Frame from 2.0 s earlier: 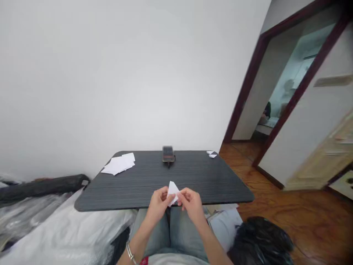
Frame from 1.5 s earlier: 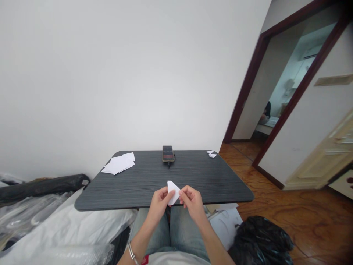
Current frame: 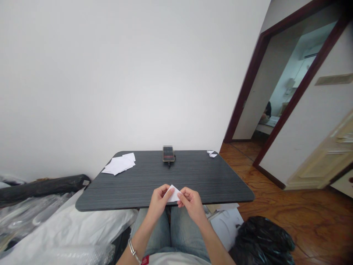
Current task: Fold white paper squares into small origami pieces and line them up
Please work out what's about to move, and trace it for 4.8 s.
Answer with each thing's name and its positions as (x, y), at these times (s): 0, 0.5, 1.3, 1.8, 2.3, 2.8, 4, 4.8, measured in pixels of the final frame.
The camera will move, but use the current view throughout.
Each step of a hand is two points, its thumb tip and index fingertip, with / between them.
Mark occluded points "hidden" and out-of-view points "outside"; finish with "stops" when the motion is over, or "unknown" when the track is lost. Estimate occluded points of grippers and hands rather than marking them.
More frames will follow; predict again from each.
left hand: (175, 189)/(174, 196) (174, 187)/(170, 197) (174, 187)/(171, 196) (177, 192)/(173, 198) (176, 194)/(171, 199) (176, 192)/(173, 198) (174, 196)/(176, 191) (175, 195)/(176, 191)
right hand: (177, 192)/(178, 199) (172, 195)/(173, 201) (173, 195)/(174, 200) (173, 196)/(176, 200) (176, 192)/(177, 198) (175, 193)/(177, 199) (178, 193)/(178, 190) (176, 196)/(176, 184)

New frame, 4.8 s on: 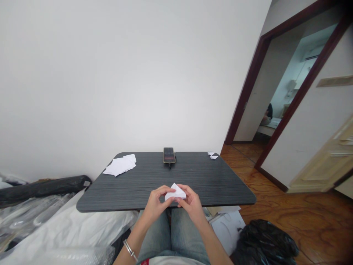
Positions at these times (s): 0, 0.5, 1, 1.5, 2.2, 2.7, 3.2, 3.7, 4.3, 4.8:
left hand: (175, 197)/(177, 193) (174, 199)/(175, 196) (171, 195)/(171, 199) (173, 192)/(166, 197) (175, 193)/(169, 185) (175, 193)/(169, 185) (168, 188)/(169, 182) (172, 194)/(173, 198) (164, 185)/(167, 183) (174, 194)/(171, 187)
right hand: (176, 198)/(177, 186) (179, 196)/(178, 197) (181, 194)/(183, 198) (181, 193)/(184, 199) (183, 191)/(185, 189) (178, 194)/(181, 188) (184, 190)/(184, 186) (186, 189)/(181, 190) (182, 191)/(182, 189) (181, 195)/(178, 197)

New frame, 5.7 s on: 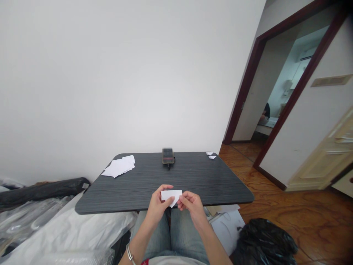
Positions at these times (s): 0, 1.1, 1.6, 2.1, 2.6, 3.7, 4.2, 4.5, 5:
left hand: (176, 197)/(173, 189) (173, 194)/(173, 190) (174, 209)/(175, 195) (172, 204)/(172, 200) (173, 201)/(172, 203) (172, 192)/(170, 188) (172, 191)/(169, 193) (172, 192)/(168, 194) (172, 193)/(172, 191)
right hand: (179, 195)/(180, 201) (181, 195)/(183, 201) (183, 195)/(186, 202) (181, 198)/(183, 203) (181, 199)/(183, 204) (176, 193)/(177, 197) (175, 194)/(175, 195) (181, 190)/(179, 193) (178, 190)/(180, 196)

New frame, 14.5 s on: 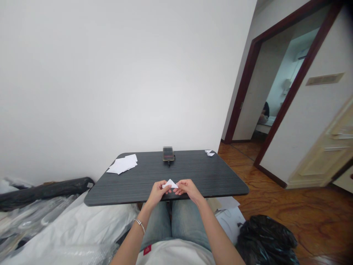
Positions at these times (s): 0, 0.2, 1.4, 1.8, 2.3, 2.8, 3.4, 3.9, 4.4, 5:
left hand: (172, 186)/(172, 189) (172, 186)/(171, 189) (172, 187)/(170, 190) (171, 185)/(168, 187) (167, 180)/(168, 185) (170, 184)/(169, 188) (173, 188)/(168, 188) (171, 184)/(169, 188) stops
right hand: (177, 184)/(175, 188) (177, 184)/(175, 186) (173, 187)/(176, 189) (174, 184)/(177, 187) (175, 183)/(177, 187) (175, 183)/(177, 187) (175, 185)/(177, 189) (175, 185)/(177, 188) (177, 182)/(176, 183) (178, 181)/(179, 181)

